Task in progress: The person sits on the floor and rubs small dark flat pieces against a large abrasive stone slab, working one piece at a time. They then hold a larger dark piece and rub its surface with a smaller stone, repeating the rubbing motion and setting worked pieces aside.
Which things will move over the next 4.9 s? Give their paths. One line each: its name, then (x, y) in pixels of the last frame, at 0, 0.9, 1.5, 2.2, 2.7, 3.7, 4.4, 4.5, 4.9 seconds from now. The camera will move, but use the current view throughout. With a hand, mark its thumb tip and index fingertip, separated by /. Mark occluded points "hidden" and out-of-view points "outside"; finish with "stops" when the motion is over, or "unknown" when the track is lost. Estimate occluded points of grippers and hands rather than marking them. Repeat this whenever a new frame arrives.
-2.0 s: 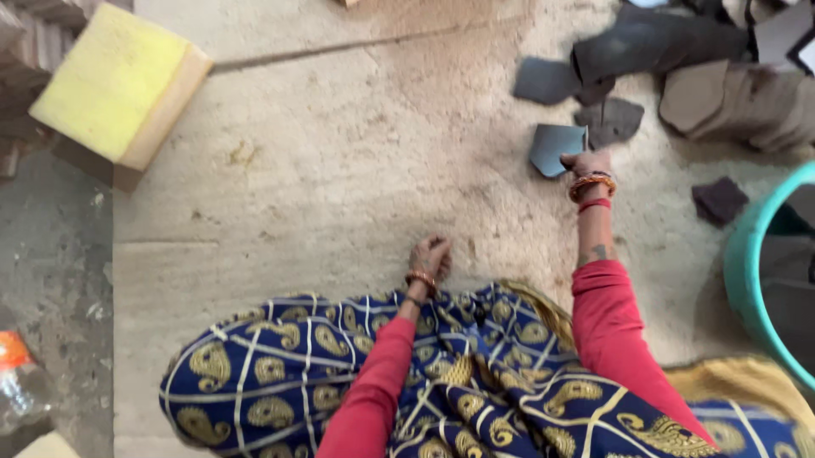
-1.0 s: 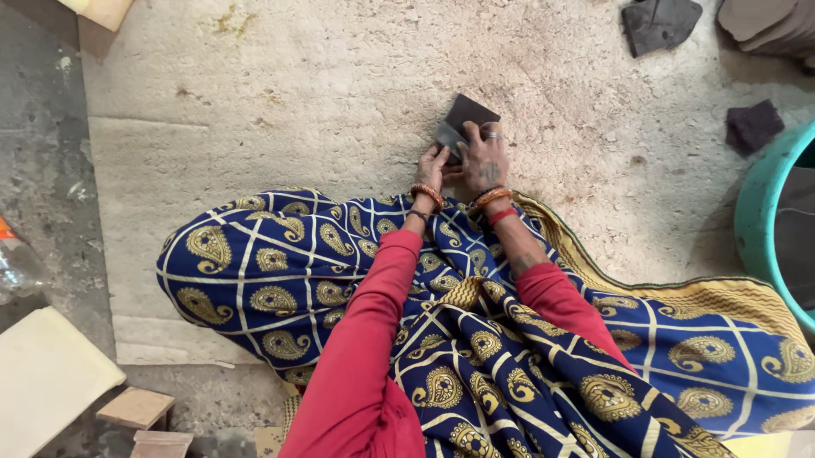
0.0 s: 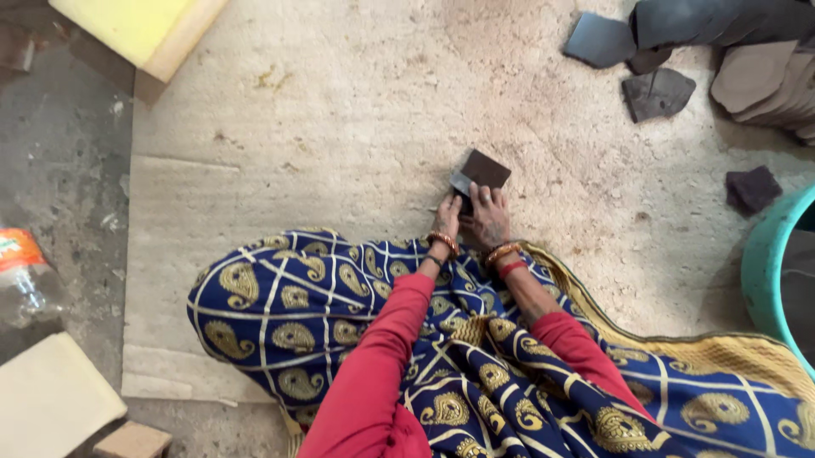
small grey rectangular rubbing stone: (463, 186) (492, 163) (474, 190) (503, 167) (501, 170) (486, 195) (511, 163) (498, 167) (488, 155)
left hand: (463, 183)/(463, 174) (462, 193)/(455, 190) (461, 197)/(454, 191) (461, 194)/(463, 196) (462, 193)/(458, 188) (464, 191)/(464, 191) (465, 195)/(459, 191) (465, 192)/(461, 188) (466, 199)/(464, 196)
right hand: (458, 217)/(474, 178) (502, 191)/(500, 159) (466, 216)/(488, 179) (507, 190)/(504, 163) (498, 196)/(504, 168) (484, 214)/(497, 183) (507, 187)/(514, 158) (499, 190)/(502, 157) (496, 176)/(490, 145)

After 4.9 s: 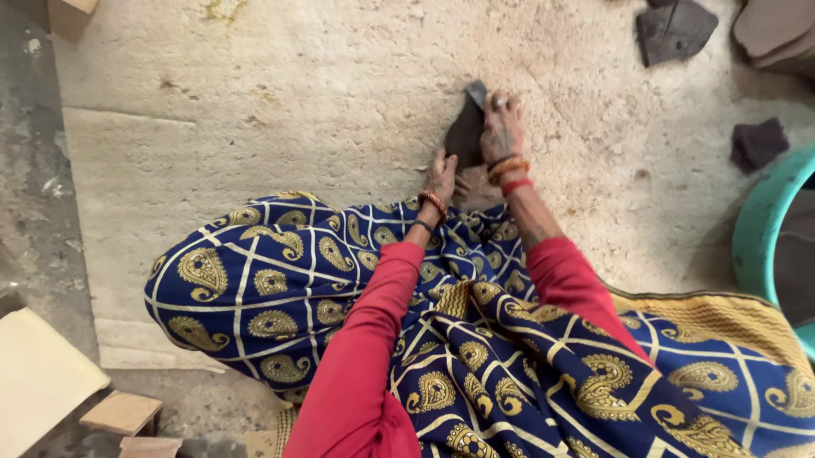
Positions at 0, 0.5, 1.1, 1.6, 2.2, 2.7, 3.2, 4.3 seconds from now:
small grey rectangular rubbing stone: (480, 97) (460, 102) (444, 138) (451, 139) (456, 111) (458, 108) (472, 105) (487, 108)
left hand: (455, 147)/(453, 143) (457, 143)/(450, 136) (453, 146)/(439, 130) (456, 143)/(444, 131) (457, 144)/(450, 135) (458, 146)/(453, 137) (459, 145)/(453, 135) (462, 141)/(452, 129)
right hand: (488, 122)/(483, 85) (473, 117)/(463, 92) (458, 152)/(452, 124) (465, 155)/(461, 124) (463, 137)/(464, 101) (472, 128)/(466, 95) (471, 135)/(479, 93) (489, 132)/(491, 100)

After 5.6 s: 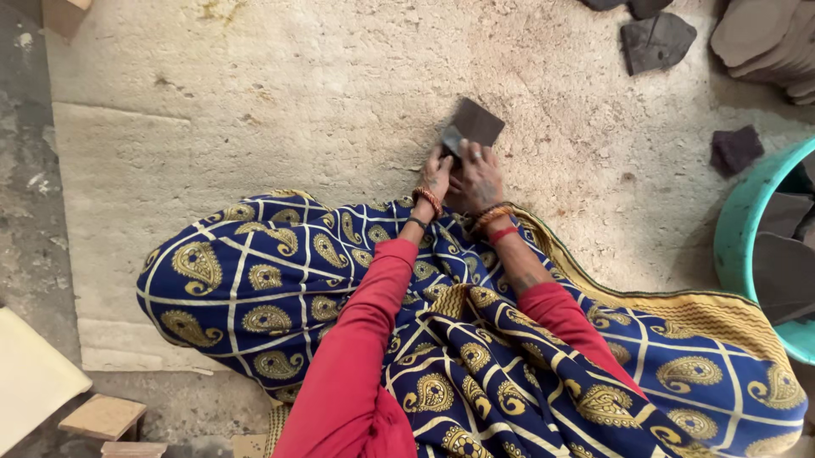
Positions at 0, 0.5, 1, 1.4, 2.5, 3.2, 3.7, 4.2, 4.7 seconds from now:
dark flat pentagonal piece: (472, 130) (473, 129) (458, 138) (467, 134) (474, 128) (465, 127) (453, 134) (467, 136) (471, 132)
small grey rectangular rubbing stone: (453, 141) (442, 120) (464, 114) (468, 131) (436, 123) (444, 110) (459, 101) (466, 125) (443, 138)
right hand: (464, 163)/(463, 127) (446, 150)/(449, 113) (476, 130)/(470, 98) (471, 161)/(476, 125) (448, 149)/(444, 116) (455, 131)/(451, 100) (466, 119)/(464, 91) (475, 150)/(476, 117) (447, 169)/(450, 132)

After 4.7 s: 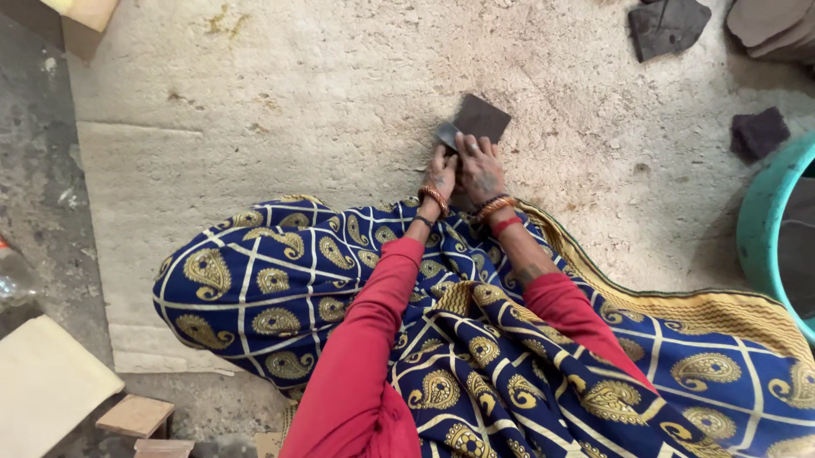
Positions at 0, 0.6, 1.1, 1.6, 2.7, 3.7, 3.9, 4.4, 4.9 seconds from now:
small grey rectangular rubbing stone: (450, 135) (452, 134) (457, 115) (466, 94) (473, 101) (474, 96) (445, 96) (499, 112) (445, 112)
right hand: (455, 166)/(457, 128) (454, 162)/(461, 123) (461, 140)/(463, 109) (471, 110)/(470, 78) (479, 117)/(477, 86) (479, 121)/(474, 89) (452, 117)/(448, 87) (509, 131)/(508, 98) (455, 137)/(448, 98)

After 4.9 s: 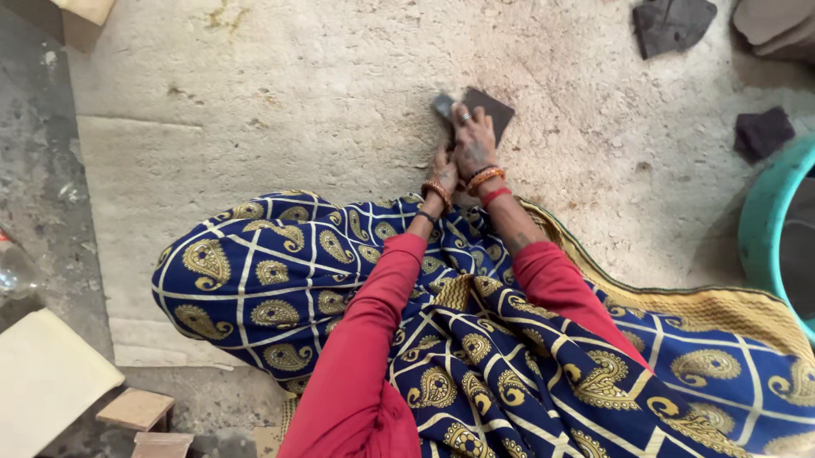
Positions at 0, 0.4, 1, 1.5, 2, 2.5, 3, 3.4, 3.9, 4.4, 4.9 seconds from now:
dark flat pentagonal piece: (484, 121) (478, 125) (478, 125) (480, 126) (474, 128) (470, 130) (472, 126) (477, 129) stops
small grey rectangular rubbing stone: (447, 108) (498, 98) (499, 101) (506, 104) (490, 96) (472, 90) (476, 87) (492, 108) (499, 104) (508, 104) (506, 104)
left hand: (457, 143)/(448, 131) (463, 144)/(459, 136) (466, 141)/(463, 133) (466, 146)/(461, 137) (465, 151)/(460, 144) (467, 143)/(457, 135) (465, 144)/(458, 137) stops
right hand: (457, 133)/(450, 94) (506, 119)/(501, 85) (506, 123)/(506, 89) (513, 125)/(513, 88) (495, 119)/(493, 86) (481, 108)/(476, 71) (488, 106)/(481, 71) (502, 136)/(502, 94) (507, 131)/(507, 94) (517, 128)/(515, 96) (517, 129)/(514, 92)

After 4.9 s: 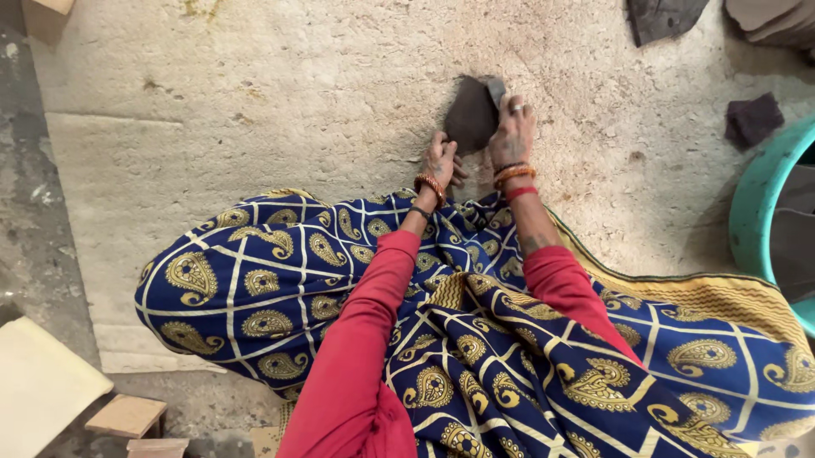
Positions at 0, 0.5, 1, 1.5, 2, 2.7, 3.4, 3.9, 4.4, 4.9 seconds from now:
dark flat pentagonal piece: (471, 117) (462, 120) (469, 111) (472, 123) (474, 143) (463, 162) (466, 124) (465, 132) stops
small grey rectangular rubbing stone: (497, 93) (470, 78) (483, 73) (550, 109) (542, 110) (538, 106) (463, 118) (475, 82) (473, 84) (471, 91)
left hand: (456, 137)/(452, 132) (457, 136)/(446, 128) (457, 132)/(454, 125) (458, 108)/(450, 87) (476, 131)/(460, 84) (466, 142)/(465, 135) (461, 137)/(446, 124) (462, 144)/(451, 128) (465, 140)/(452, 122) (465, 140)/(450, 121)
right hand: (508, 118)/(504, 81) (484, 97)/(475, 59) (502, 90)/(490, 59) (558, 90)/(559, 83) (545, 96)/(543, 96) (541, 89)/(541, 91) (464, 150)/(475, 109) (487, 98)/(473, 77) (490, 96)/(477, 65) (483, 110)/(477, 77)

